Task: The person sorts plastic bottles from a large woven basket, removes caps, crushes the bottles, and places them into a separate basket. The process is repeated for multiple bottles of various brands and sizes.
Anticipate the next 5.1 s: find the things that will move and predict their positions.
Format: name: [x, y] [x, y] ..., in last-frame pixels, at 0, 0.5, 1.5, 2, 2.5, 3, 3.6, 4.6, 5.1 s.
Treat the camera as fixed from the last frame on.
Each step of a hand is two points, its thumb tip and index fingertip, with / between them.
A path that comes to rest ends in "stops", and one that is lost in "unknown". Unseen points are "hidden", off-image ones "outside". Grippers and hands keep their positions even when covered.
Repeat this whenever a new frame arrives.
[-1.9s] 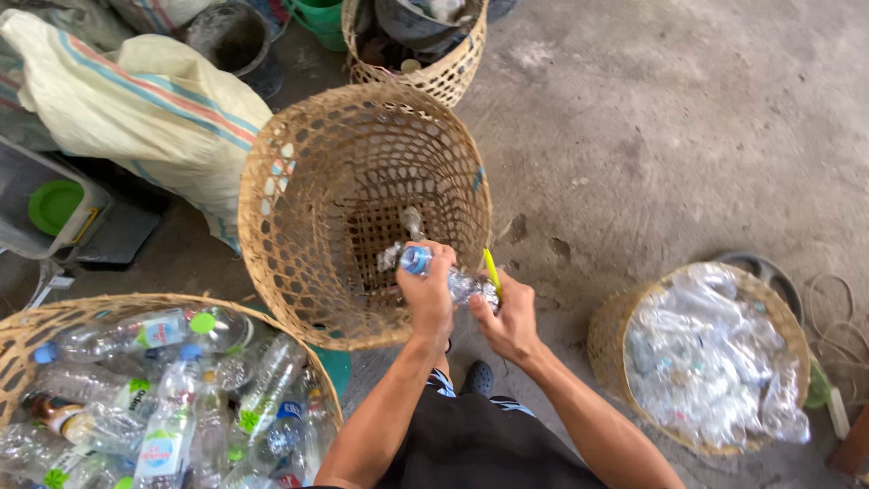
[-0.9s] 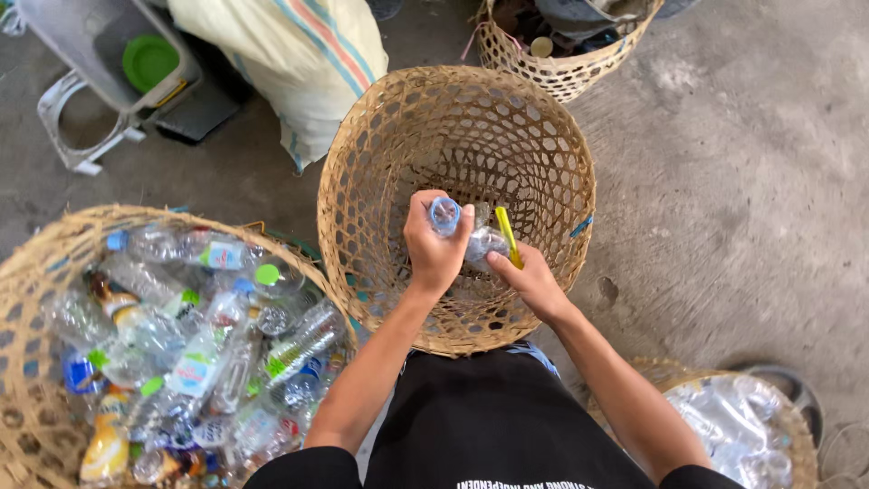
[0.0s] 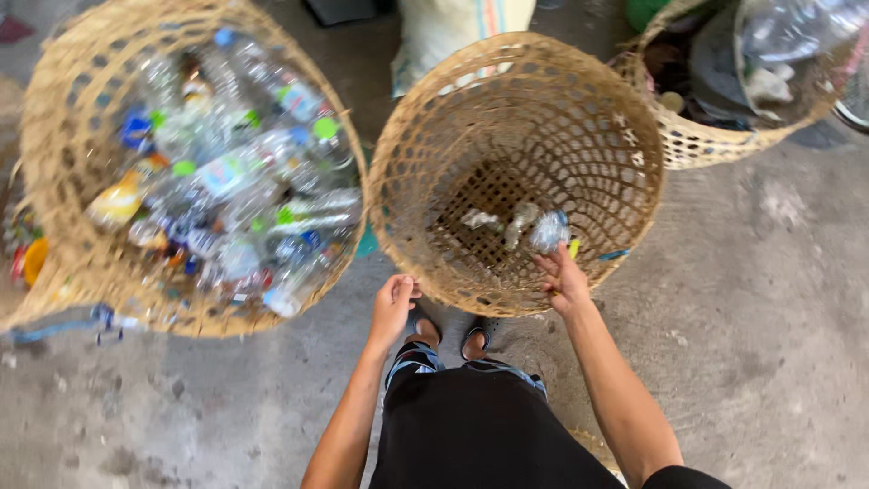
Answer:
yellow utility knife: [573, 249] [498, 265] [346, 295] [375, 210] [377, 204] [306, 220] [138, 330] [3, 344] outside
crushed clear bottle with blue neck ring: [549, 232] [523, 261] [523, 261] [523, 261] [523, 261] [523, 261] hidden hidden hidden
clear Ades water bottle: [315, 212] [315, 212] [315, 212] [315, 212] [301, 216] [193, 239] outside outside outside
green bottle cap: hidden hidden hidden hidden hidden [87, 254] outside outside outside
white and green Ades label: [291, 215] [291, 215] [291, 215] [291, 215] [273, 220] [173, 241] outside outside outside
left hand: [408, 280]/[416, 282] [334, 319]/[347, 318] [225, 400]/[242, 394] [201, 346]/[219, 342] [206, 311]/[221, 309] [132, 303]/[142, 290] outside outside outside
right hand: [563, 245]/[548, 253] [498, 277]/[481, 279] [339, 309]/[338, 312] [356, 218]/[398, 203] [347, 205]/[387, 203] [276, 224]/[295, 221] [121, 340]/[139, 350] outside outside

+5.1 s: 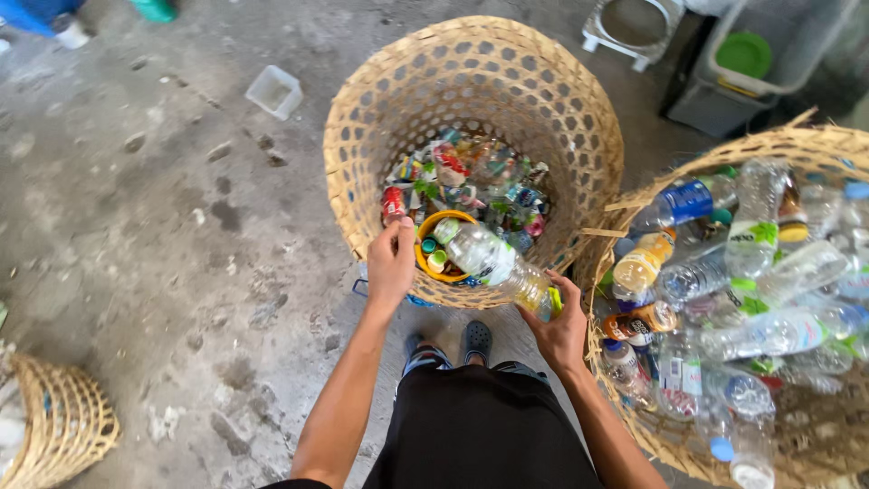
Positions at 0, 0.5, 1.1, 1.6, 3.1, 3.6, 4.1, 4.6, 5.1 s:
yellow utility knife: [555, 299] [561, 301] [529, 321] [458, 339] [408, 300] [411, 288] [386, 348] [397, 412] outside
clear Ades water bottle: [500, 265] [540, 245] [509, 260] [412, 296] [386, 279] [387, 277] [356, 302] [336, 355] [459, 456]
green bottle cap: [430, 269] [445, 229] hidden hidden hidden hidden hidden hidden hidden
white and green Ades label: [494, 261] [541, 241] [508, 259] [409, 294] [383, 270] [383, 268] [353, 286] [342, 346] [466, 447]
left hand: [410, 222]/[412, 242] [451, 232]/[445, 223] [455, 226]/[459, 227] [354, 294]/[363, 292] [222, 385]/[229, 384] [226, 366]/[231, 365] [278, 321]/[283, 305] [307, 355]/[335, 292] [455, 462]/[486, 385]
right hand: [519, 306]/[556, 277] [514, 292]/[553, 281] [484, 316]/[521, 300] [418, 353]/[444, 319] [384, 303]/[406, 307] [388, 287]/[413, 300] [358, 349]/[369, 335] [366, 427]/[401, 387] outside

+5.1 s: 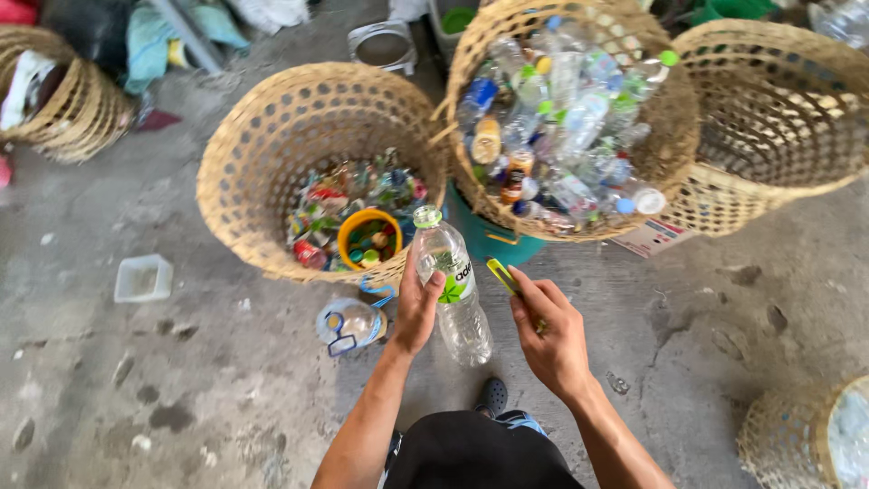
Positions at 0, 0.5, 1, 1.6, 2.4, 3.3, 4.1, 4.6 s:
yellow utility knife: [505, 278] [606, 272] [654, 294] [662, 258] [751, 244] outside outside outside
clear Ades water bottle: [452, 288] [565, 270] [622, 245] [630, 198] [727, 200] [829, 224] [827, 125] [834, 115]
white and green Ades label: [454, 283] [611, 265] [678, 225] [671, 150] [769, 154] [853, 177] hidden hidden
left hand: [440, 270]/[433, 232] [559, 251]/[553, 209] [613, 218]/[615, 187] [617, 155]/[624, 139] [727, 173]/[721, 162] [811, 199]/[787, 201] [772, 110]/[788, 107] [769, 108]/[775, 109]
right hand: [514, 300]/[511, 269] [615, 298]/[619, 268] [660, 319]/[666, 294] [653, 265]/[643, 254] [764, 261]/[710, 253] outside/[838, 269] outside/[847, 167] outside/[857, 153]

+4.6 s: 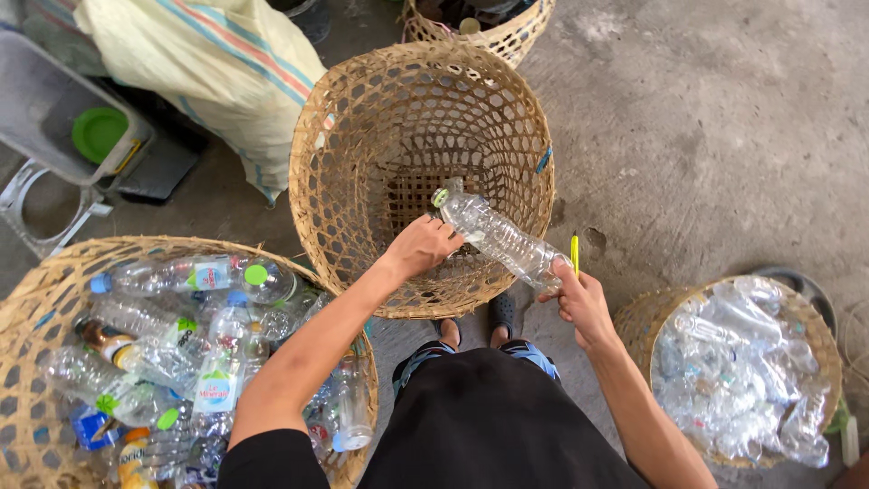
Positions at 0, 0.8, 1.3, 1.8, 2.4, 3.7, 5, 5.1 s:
yellow utility knife: [574, 254] [582, 258] [633, 267] [617, 269] [590, 274] [585, 271] [627, 273] [645, 287]
clear Ades water bottle: [504, 242] [523, 230] [570, 227] [553, 239] [535, 228] [524, 232] [543, 261] [554, 263]
white and green Ades label: hidden hidden [397, 234] [464, 208] [464, 208] [438, 212] [525, 307] [521, 315]
left hand: [446, 241]/[454, 237] [465, 220]/[463, 217] [375, 232]/[365, 227] [415, 245]/[409, 239] [446, 258]/[444, 257] [431, 233]/[424, 234] [484, 261]/[471, 228] [487, 252]/[466, 225]
right hand: [560, 262]/[546, 278] [559, 264]/[552, 270] [613, 276]/[602, 277] [596, 279]/[589, 273] [563, 277]/[572, 268] [557, 278]/[566, 263] [599, 299]/[604, 262] [608, 297]/[629, 261]

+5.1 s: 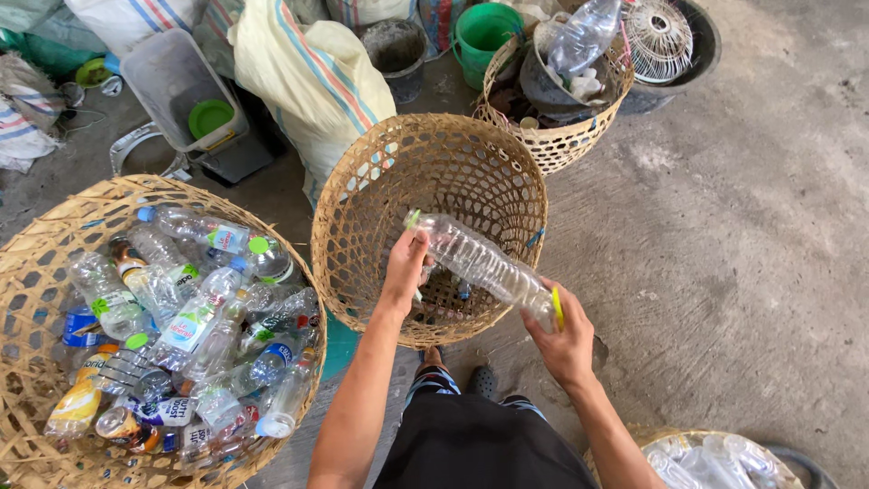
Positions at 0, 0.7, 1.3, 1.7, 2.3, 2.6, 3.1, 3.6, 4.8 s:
yellow utility knife: [557, 307] [539, 254] [510, 266] [528, 282] [517, 272] [509, 251] [457, 267] [479, 260] [471, 256]
clear Ades water bottle: [483, 266] [481, 262] [465, 266] [470, 252] [474, 254] [465, 269] [428, 262] [452, 237] [446, 262]
white and green Ades label: [421, 283] [433, 288] [445, 293] [453, 292] [462, 309] [437, 306] [403, 302] [377, 299] [416, 345]
left hand: [422, 233]/[425, 220] [466, 251]/[474, 249] [452, 252]/[458, 244] [429, 232]/[445, 234] [453, 251]/[466, 246] [461, 263]/[468, 258] [425, 251]/[432, 252] [364, 248]/[381, 253] [394, 326]/[390, 323]
right hand: [523, 310]/[547, 279] [528, 265]/[514, 282] [508, 271]/[499, 285] [496, 299]/[524, 247] [507, 262]/[497, 258] [496, 263]/[483, 284] [451, 266]/[437, 286] [462, 258]/[463, 272] [460, 269]/[461, 279]

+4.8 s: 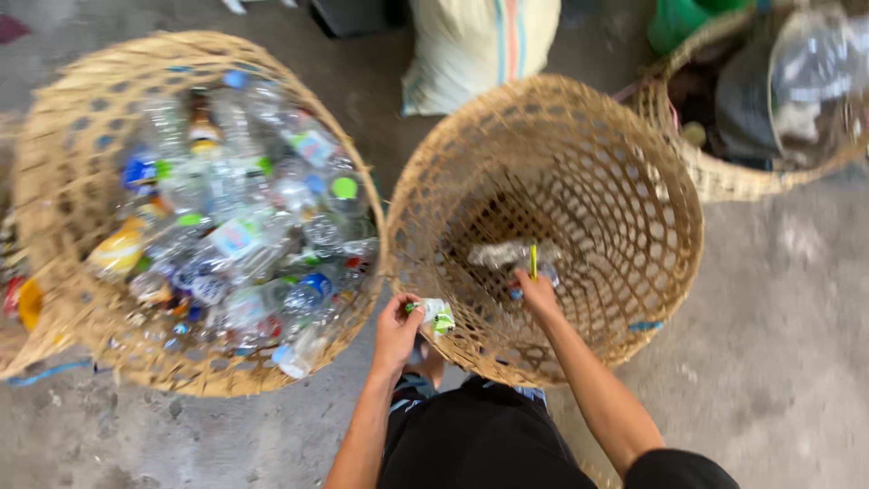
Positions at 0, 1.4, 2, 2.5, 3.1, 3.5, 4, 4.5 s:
yellow utility knife: [534, 261] outside outside outside [33, 332] [24, 329] [99, 362] [120, 378]
white and green Ades label: [434, 314] [315, 411] [255, 392] [187, 349] [155, 272] [155, 272] hidden hidden
left hand: [422, 307]/[420, 301] outside outside outside outside [58, 291]/[66, 293] [91, 278]/[98, 279] outside
right hand: [515, 268]/[511, 277] outside outside outside [12, 353]/[27, 345] outside/[20, 331] [76, 361]/[96, 354] [97, 377]/[114, 368]

